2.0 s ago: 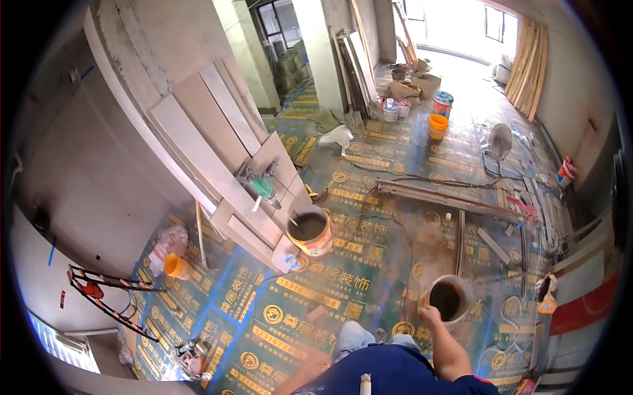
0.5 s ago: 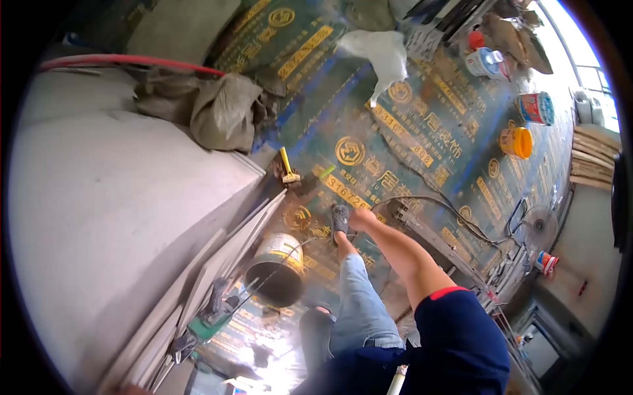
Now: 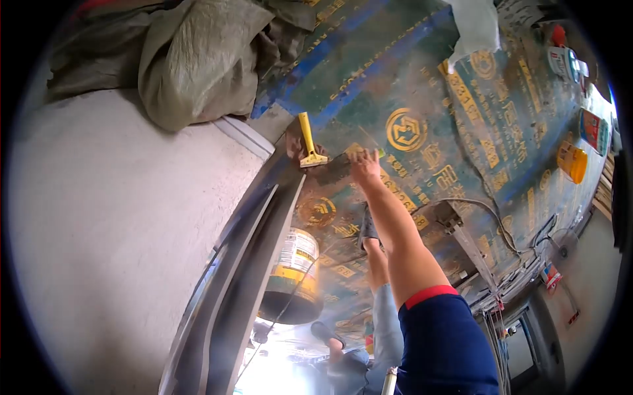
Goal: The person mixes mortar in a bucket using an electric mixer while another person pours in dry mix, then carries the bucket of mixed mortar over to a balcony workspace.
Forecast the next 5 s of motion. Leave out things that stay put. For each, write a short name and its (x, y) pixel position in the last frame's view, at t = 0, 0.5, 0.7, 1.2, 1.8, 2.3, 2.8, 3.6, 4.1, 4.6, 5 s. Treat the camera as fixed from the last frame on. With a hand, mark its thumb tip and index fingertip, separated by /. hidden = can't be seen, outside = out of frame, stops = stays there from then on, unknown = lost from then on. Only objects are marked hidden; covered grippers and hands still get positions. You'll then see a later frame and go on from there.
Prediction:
green-handled trowel: (416, 245) (450, 269) (461, 277) (371, 350) (302, 384) (254, 384) (268, 382) (254, 379) (246, 391) (242, 383) (235, 384)

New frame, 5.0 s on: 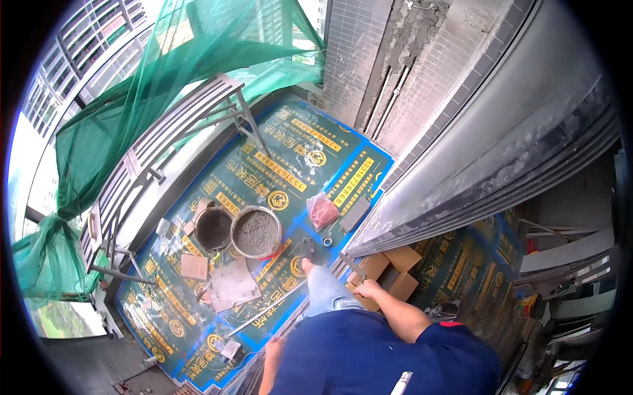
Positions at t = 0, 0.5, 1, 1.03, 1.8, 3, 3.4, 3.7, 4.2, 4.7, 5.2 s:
green-handled trowel: (354, 269) (338, 180) (371, 240) (371, 244) (353, 172) (308, 181) (297, 175) (267, 176) (290, 192) (273, 193) (262, 179)
cigarette: hidden hidden hidden hidden hidden hidden outside outside outside (368, 2) (364, 13)
left hand: (280, 338)/(280, 339) (261, 251)/(259, 251) (271, 148)/(269, 149) (271, 141)/(270, 142) (321, 76)/(319, 79) (365, 6)/(365, 10) outside outside outside outside (360, 45)/(355, 53)
right hand: (352, 292)/(361, 294) (330, 174)/(338, 178) (349, 195)/(353, 204) (349, 197)/(352, 205) (347, 111)/(349, 120) (332, 107)/(324, 110) (308, 103)/(303, 104) (282, 113)/(279, 117) (289, 127)/(289, 132) (277, 136)/(275, 137) (268, 131)/(265, 135)

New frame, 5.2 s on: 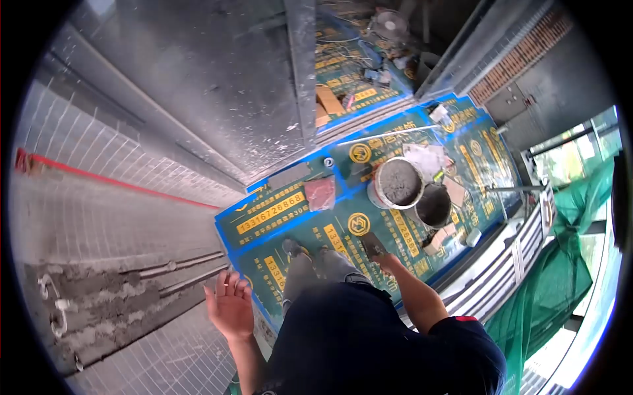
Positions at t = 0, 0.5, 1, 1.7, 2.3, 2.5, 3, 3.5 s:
green-handled trowel: (373, 247) (381, 245) (403, 186) stops
plastering float with wooden handle: (549, 205) (549, 205) (549, 205) (557, 195) (547, 200) (544, 198) (438, 154) (236, 289)
cigarette: (153, 302) (220, 212) hidden hidden hidden hidden hidden hidden
left hand: (200, 292)/(223, 277) (202, 250)/(255, 194) (385, 175)/(459, 143) (412, 201)/(403, 206) (423, 207)/(415, 213) (429, 199)/(418, 203) (429, 197)/(421, 193) (259, 287)/(257, 291)
right hand: (372, 263)/(376, 264) (380, 243)/(382, 252) (431, 219)/(427, 225) (546, 212)/(551, 214) (548, 213)/(549, 213) (545, 207)/(546, 208) (435, 178)/(437, 175) (327, 236)/(325, 229)

